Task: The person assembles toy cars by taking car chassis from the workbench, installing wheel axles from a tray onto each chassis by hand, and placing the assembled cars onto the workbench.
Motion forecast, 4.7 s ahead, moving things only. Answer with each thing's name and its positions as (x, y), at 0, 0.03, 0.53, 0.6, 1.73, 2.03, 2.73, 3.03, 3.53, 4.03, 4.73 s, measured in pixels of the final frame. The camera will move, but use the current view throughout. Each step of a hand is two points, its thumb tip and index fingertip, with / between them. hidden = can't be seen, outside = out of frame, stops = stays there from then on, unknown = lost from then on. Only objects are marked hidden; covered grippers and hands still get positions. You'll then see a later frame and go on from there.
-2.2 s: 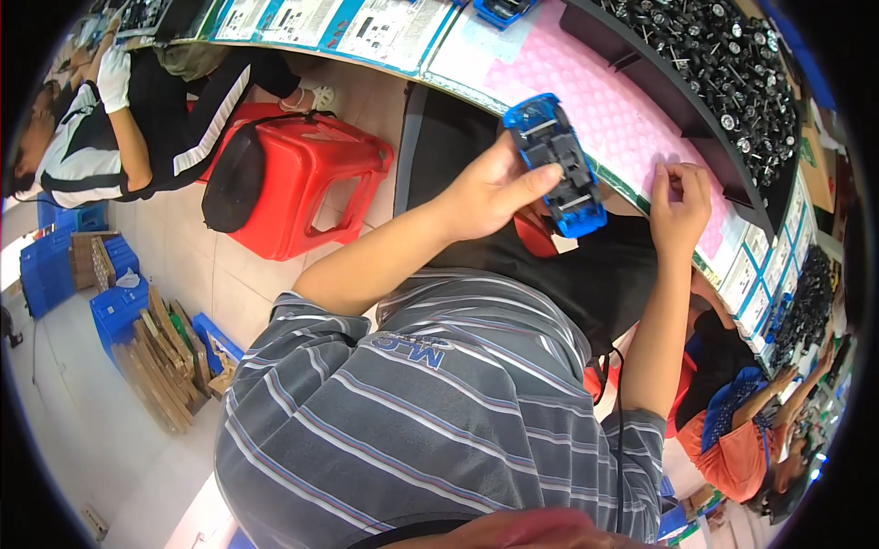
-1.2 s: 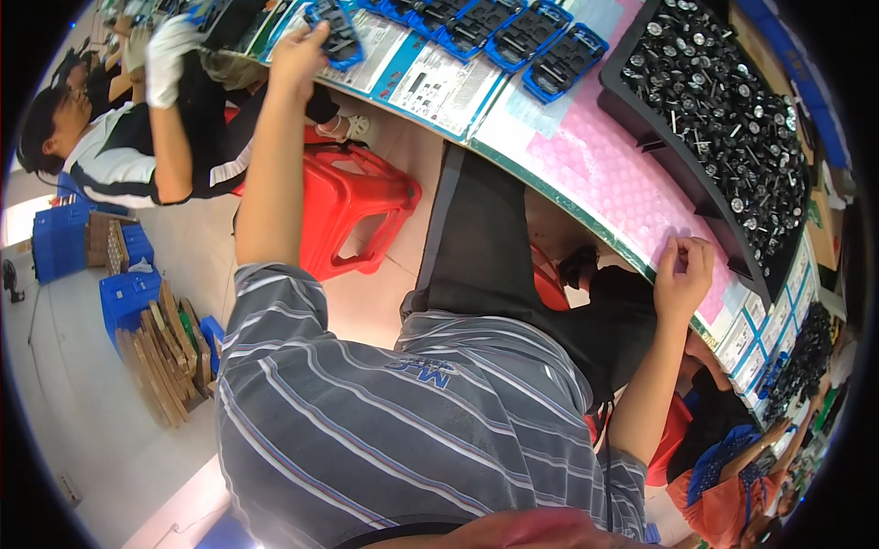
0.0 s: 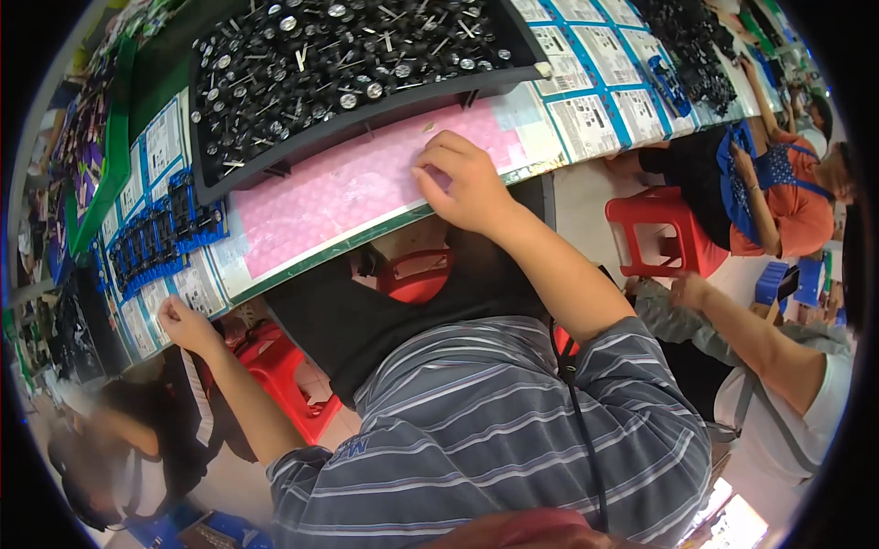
blue toy car chassis: (668, 85) (668, 85) (661, 77) (661, 76) (346, 201) (342, 210) (337, 215) (343, 207) (340, 211) (341, 208) (330, 205)
axle with black wheels: hidden hidden hidden hidden hidden hidden (447, 158) (421, 176) (386, 203) (387, 202) hidden
left hand: (172, 295)/(172, 299) (177, 293)/(177, 297) (259, 241)/(260, 249) (260, 240)/(261, 249) (358, 194)/(348, 176) (362, 205)/(352, 175) (366, 206)/(368, 194) (374, 206)/(362, 169) (368, 204)/(367, 192) (367, 202)/(367, 190) (387, 211)/(363, 171)
right hand: (426, 172)/(426, 166) (435, 167)/(436, 162) (654, 88)/(674, 75) (660, 89)/(680, 79) (483, 22)/(493, 7) (474, 30)/(498, 21) (425, 195)/(445, 119) (379, 236)/(382, 164) (484, 49)/(481, 18) (470, 26)/(477, 13) (339, 219)/(330, 159)

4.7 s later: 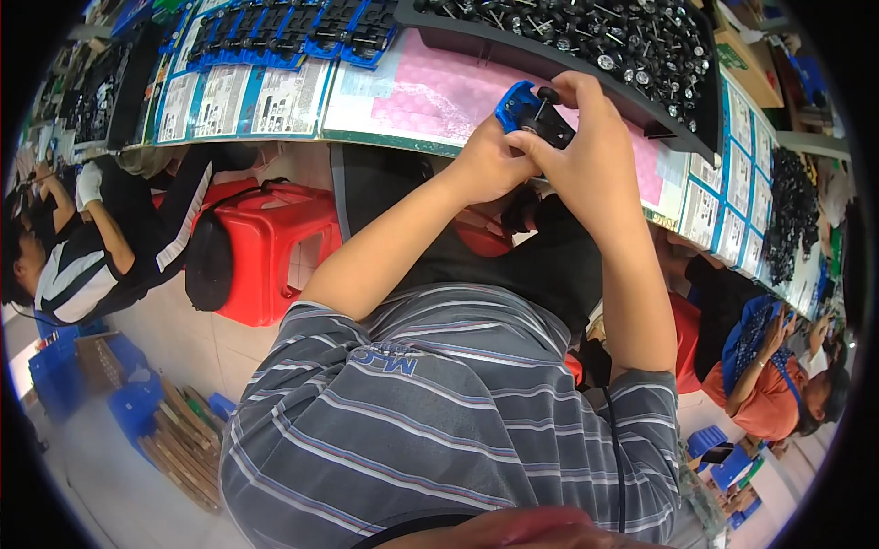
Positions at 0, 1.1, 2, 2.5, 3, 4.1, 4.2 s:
blue toy car chassis: (538, 119) (203, 109) (162, 48) hidden hidden hidden hidden
axle with black wheels: (538, 111) (190, 96) hidden hidden hidden hidden hidden
left hand: (555, 160)/(555, 114) (185, 103)/(196, 96) (172, 51)/(169, 65) (320, 87)/(318, 92) (363, 96)/(354, 108) stops
right hand: (526, 135)/(562, 86) (632, 152)/(638, 151) (620, 158)/(628, 153) (619, 156)/(629, 153) (615, 149)/(622, 150) stops

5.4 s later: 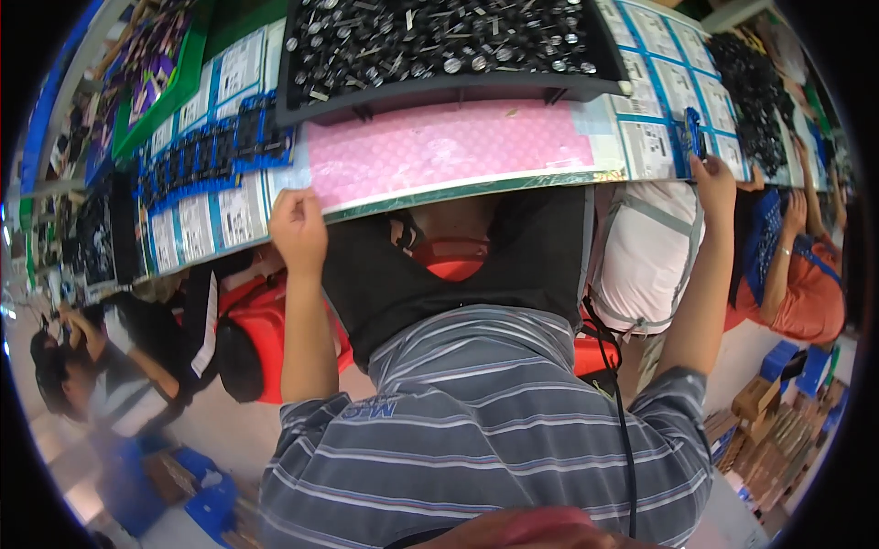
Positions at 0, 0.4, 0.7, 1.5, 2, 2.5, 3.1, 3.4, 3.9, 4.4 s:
blue toy car chassis: (692, 143) (484, 220) (452, 155) (451, 155) (443, 159) (446, 155) (444, 157) (434, 159) (437, 159) (446, 160)
axle with black wheels: hidden hidden hidden (485, 164) (476, 166) (479, 164) (473, 167) (462, 166) (464, 166) (477, 167)
left hand: (315, 191)/(318, 200) (485, 220)/(489, 192) (456, 154)/(463, 142) (458, 153)/(461, 149) (442, 156)/(448, 148) (444, 152)/(449, 142) (433, 154)/(442, 137) (427, 152)/(437, 138) (429, 157)/(433, 134) (447, 157)/(454, 154)
right hand: (694, 156)/(705, 160) (540, 239)/(548, 190) (594, 62)/(593, 48) (489, 183)/(500, 140) (527, 99)/(534, 62) (565, 61)/(565, 56) (557, 57)/(574, 54) (567, 44)/(568, 46) (519, 125)/(532, 106) (561, 151)/(557, 134)

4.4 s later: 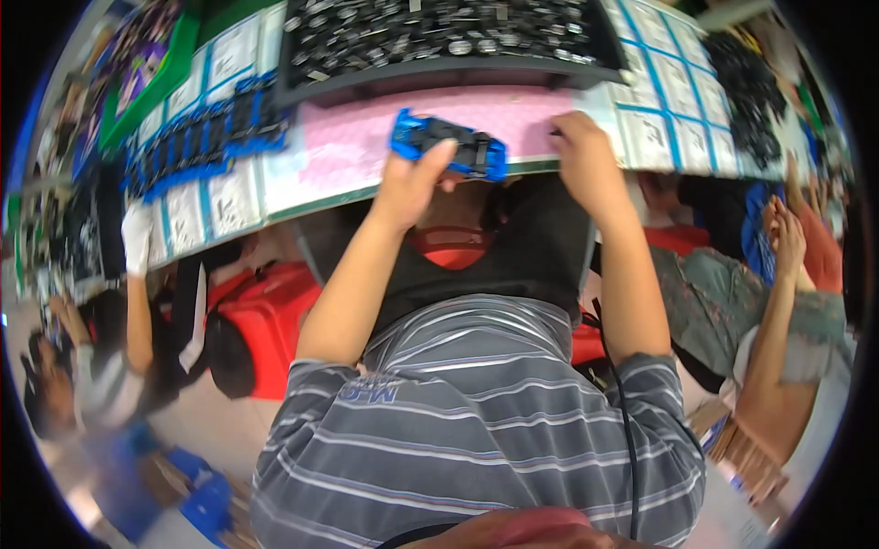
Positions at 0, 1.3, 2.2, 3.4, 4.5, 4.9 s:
blue toy car chassis: (448, 145) (401, 201) (144, 224) hidden hidden hidden
axle with black wheels: (479, 152) (435, 208) hidden hidden hidden hidden
left hand: (449, 142)/(455, 139) (406, 212)/(401, 180) (134, 221)/(137, 219) outside/(624, 517) (540, 459)/(558, 465) (289, 360)/(247, 291)
right hand: (562, 139)/(558, 122) (507, 114)/(513, 105) (511, 113)/(512, 104) (504, 120)/(507, 108) stops

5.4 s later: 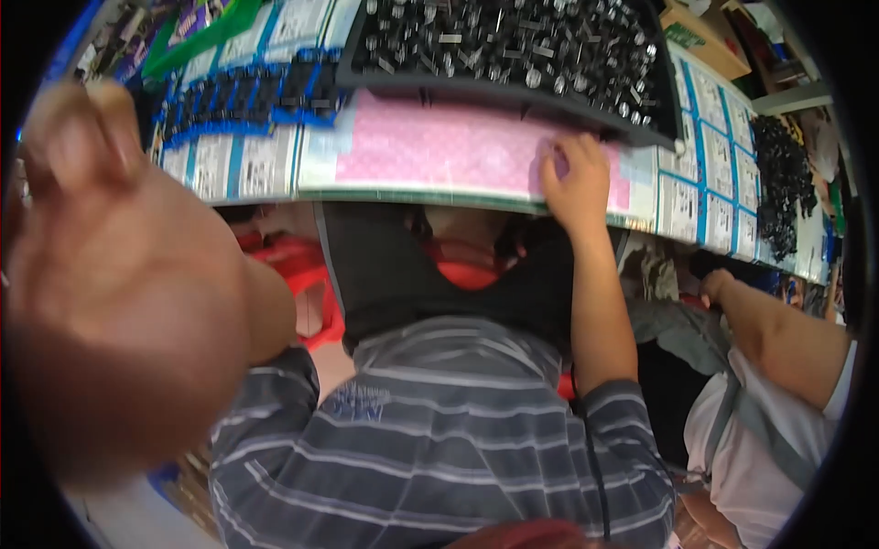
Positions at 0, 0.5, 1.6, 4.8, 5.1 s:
right hand: (552, 157)/(558, 147) (749, 298)/(802, 219) (742, 257)/(772, 225) (778, 220)/(800, 221) (722, 207)/(741, 208)

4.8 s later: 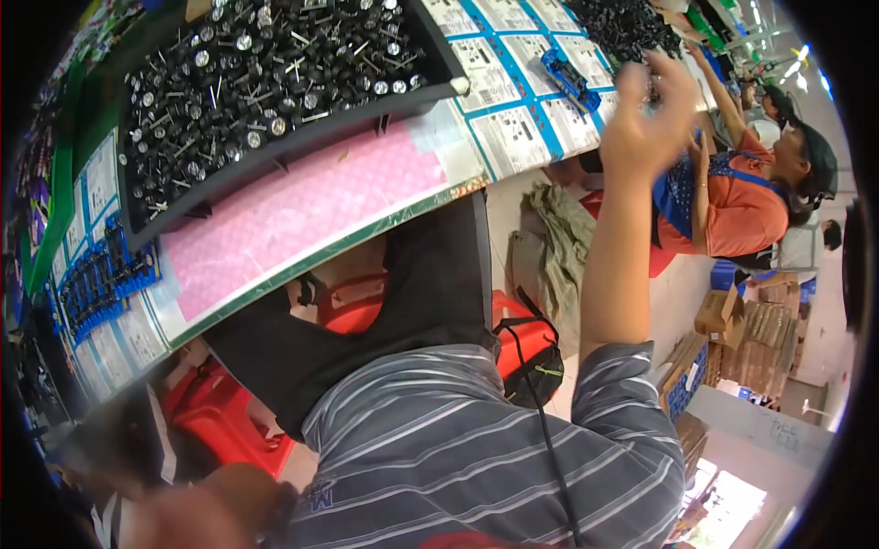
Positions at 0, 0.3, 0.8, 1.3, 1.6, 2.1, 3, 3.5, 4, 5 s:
blue toy car chassis: (570, 80) (572, 79) (371, 252) (274, 206) (277, 206) (280, 206) (277, 202) (261, 196) (204, 324) (72, 299)
axle with black wheels: hidden hidden hidden (357, 41) (349, 142) (303, 212) (301, 210) (247, 278) (211, 332) hidden
axle with black wheels: hidden hidden hidden hidden hidden hidden (375, 66) (230, 207) (166, 331) hidden
left hand: outside/(150, 527) (256, 287)/(264, 271) (371, 266)/(370, 217) (275, 215)/(265, 183) (278, 218)/(272, 183) (280, 222)/(276, 183) (277, 217)/(278, 187) (302, 222)/(284, 181) (185, 341)/(172, 320) (64, 326)/(66, 324)
right hand: (631, 78)/(661, 61) (573, 101)/(596, 89) (424, 234)/(430, 180) (362, 47)/(359, 30) (350, 128)/(355, 110) (308, 176)/(320, 152) (360, 63)/(367, 51) (248, 231)/(223, 174) (367, 149)/(370, 144) (365, 159)/(364, 148)

